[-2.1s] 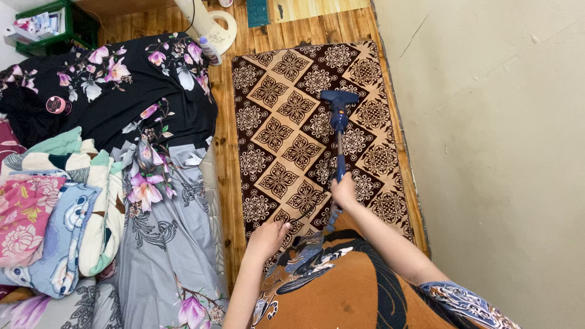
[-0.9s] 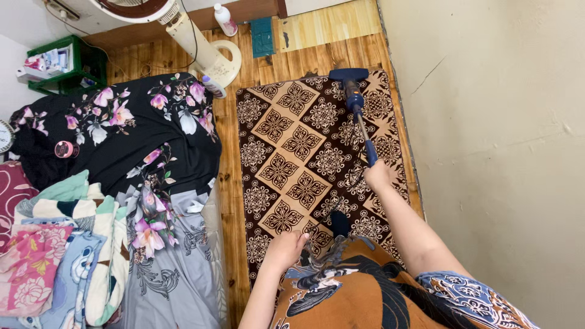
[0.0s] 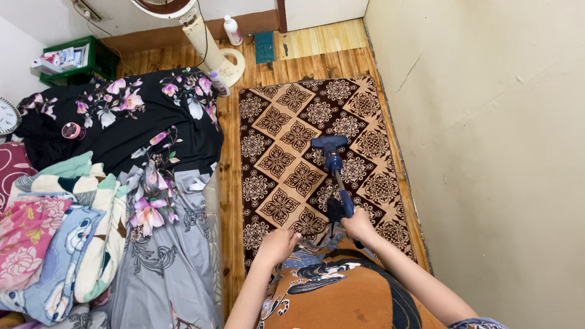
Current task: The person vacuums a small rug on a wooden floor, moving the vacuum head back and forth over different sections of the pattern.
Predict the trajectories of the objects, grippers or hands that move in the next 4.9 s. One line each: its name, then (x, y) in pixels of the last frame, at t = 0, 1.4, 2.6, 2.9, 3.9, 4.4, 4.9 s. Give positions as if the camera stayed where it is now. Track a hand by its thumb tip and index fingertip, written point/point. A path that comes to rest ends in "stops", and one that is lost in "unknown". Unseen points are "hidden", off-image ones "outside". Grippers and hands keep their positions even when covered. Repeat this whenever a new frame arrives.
blue stick vacuum cleaner: (335, 168) (304, 90) (325, 165) (330, 174) (286, 98) (285, 100) (286, 131)
black vacuum power cord: (315, 241) (293, 170) (316, 248) (317, 254) (296, 165) (292, 169) (279, 200)
left hand: (301, 234)/(290, 244) (281, 200)/(274, 214) (295, 256)/(286, 265) (297, 261)/(289, 272) (280, 207)/(271, 223) (280, 195)/(274, 208) (265, 223)/(253, 237)
right hand: (343, 220)/(347, 222) (325, 144)/(329, 141) (347, 219)/(349, 220) (363, 234)/(364, 235) (315, 148)/(319, 147) (320, 152)/(325, 152) (314, 185)/(317, 187)

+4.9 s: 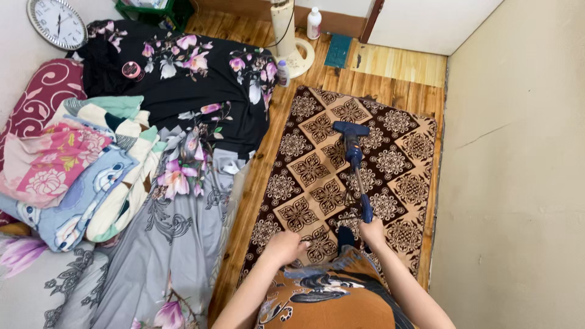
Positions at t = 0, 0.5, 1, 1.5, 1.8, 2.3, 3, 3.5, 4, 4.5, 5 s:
blue stick vacuum cleaner: (355, 160) (339, 212) (342, 207) (340, 182) (339, 158) (342, 125) (338, 139) (322, 184) (314, 188) (315, 147) (321, 113)
black vacuum power cord: (331, 230) (310, 265) (314, 259) (326, 222) (325, 218) (324, 199) (320, 214) (297, 242) (292, 241) (296, 218) (309, 184)
left hand: (310, 247)/(292, 254) (292, 261)/(279, 263) (296, 258)/(282, 263) (308, 238)/(294, 243) (306, 229)/(293, 235) (300, 221)/(289, 229) (295, 231)/(283, 239) (276, 243)/(265, 246) (270, 243)/(257, 249) (279, 225)/(266, 231) (288, 208)/(275, 215)
right hand: (361, 223)/(362, 227) (350, 278)/(353, 281) (356, 281)/(357, 283) (353, 258)/(355, 261) (346, 231)/(348, 235) (350, 180)/(350, 182) (348, 205)/(350, 209) (324, 250)/(326, 252) (312, 260)/(314, 262) (314, 217)/(316, 217) (328, 172)/(331, 171)

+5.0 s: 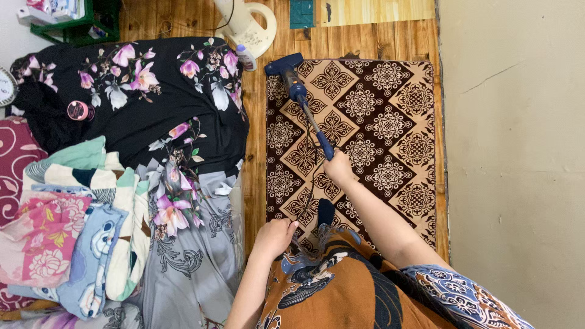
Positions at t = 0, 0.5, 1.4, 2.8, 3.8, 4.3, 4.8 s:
blue stick vacuum cleaner: (300, 97) (320, 114) (387, 177) (418, 98) (365, 193) (381, 157) (420, 106)
black vacuum power cord: (312, 187) (332, 205) (331, 241) (370, 185) (314, 238) (325, 224) (353, 189)
left hand: (297, 222)/(287, 231) (302, 221)/(291, 226) (299, 233)/(286, 232) (332, 209)/(318, 211) (290, 231)/(276, 224) (292, 227)/(277, 220) (314, 213)/(299, 211)
right hand: (328, 160)/(331, 157) (358, 185)/(364, 190) (370, 248)/(369, 262) (400, 163)/(404, 168) (339, 256)/(346, 261) (352, 219)/(357, 223) (395, 167)/(397, 167)

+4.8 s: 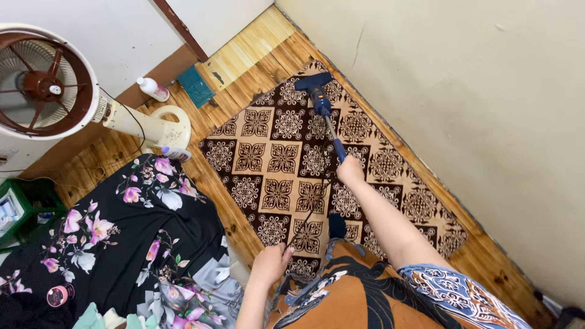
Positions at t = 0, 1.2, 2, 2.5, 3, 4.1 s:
blue stick vacuum cleaner: (324, 111) (350, 171) (345, 184) (333, 141) (317, 110) (347, 171)
black vacuum power cord: (313, 208) (346, 251) (346, 282) (348, 235) (347, 215) (355, 255)
left hand: (293, 249)/(282, 256) (314, 262)/(304, 269) (320, 292)/(309, 297) (333, 267)/(324, 276) (342, 259)/(336, 268) (342, 277)/(328, 284)
right hand: (342, 166)/(345, 164) (403, 246)/(409, 240) (389, 255)/(396, 251) (378, 192)/(382, 188) (357, 152)/(358, 151) (381, 229)/(387, 231)

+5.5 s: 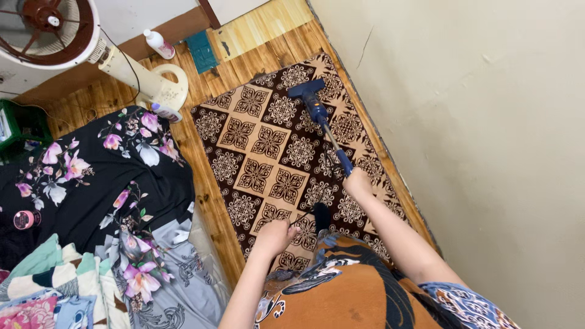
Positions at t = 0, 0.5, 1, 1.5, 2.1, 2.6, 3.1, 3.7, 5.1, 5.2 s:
blue stick vacuum cleaner: (321, 118) (315, 97) (312, 105) (286, 139) (275, 221) (259, 244) (275, 195) (277, 168) (268, 222) (272, 210)
black vacuum power cord: (315, 203) (311, 171) (300, 197) (260, 207) (226, 284) (226, 296) (223, 270) (225, 233) (223, 294) (229, 284)
left hand: (299, 228)/(285, 232) (291, 209)/(279, 221) (274, 188)/(266, 194) (225, 197)/(215, 199) (205, 262)/(197, 258) (198, 277)/(190, 272) (198, 262)/(190, 258) (193, 236)/(185, 232) (201, 284)/(193, 273) (209, 277)/(200, 267)
right hand: (350, 179)/(351, 177) (332, 144)/(340, 147) (335, 170)/(342, 174) (303, 216)/(311, 221) (277, 320)/(284, 328) (243, 324)/outside (258, 266)/(261, 275) (267, 236)/(273, 243) (262, 323)/(267, 321) (270, 304)/(275, 301)

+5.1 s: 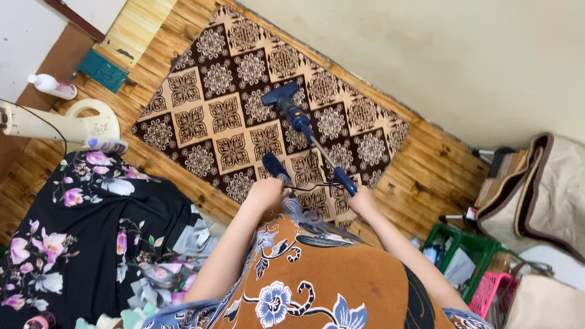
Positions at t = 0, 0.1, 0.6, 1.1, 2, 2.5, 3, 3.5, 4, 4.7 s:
blue stick vacuum cleaner: (303, 126) (300, 116) (302, 64) (312, 26) (338, 30) (360, 30) (370, 34) (373, 45) (385, 44) (393, 45)
black vacuum power cord: (313, 187) (312, 178) (312, 108) (323, 77) (361, 75) (400, 87) (426, 88) (446, 82) (450, 86) (473, 94)
left hand: (291, 192)/(276, 193) (292, 183)/(279, 185) (297, 111)/(283, 117) (302, 81)/(290, 90) (353, 92)/(342, 105) (396, 111)/(384, 120) (430, 116)/(418, 129) (454, 115)/(448, 129) (465, 118)/(456, 130) (479, 123)/(469, 137)
right hand: (351, 200)/(353, 198) (347, 184)/(348, 181) (360, 91)/(364, 90) (353, 47)/(358, 47) (387, 52)/(395, 50) (414, 56)/(418, 51) (428, 57)/(432, 52) (434, 59)/(446, 57) (444, 62)/(455, 61) (448, 62)/(455, 62)

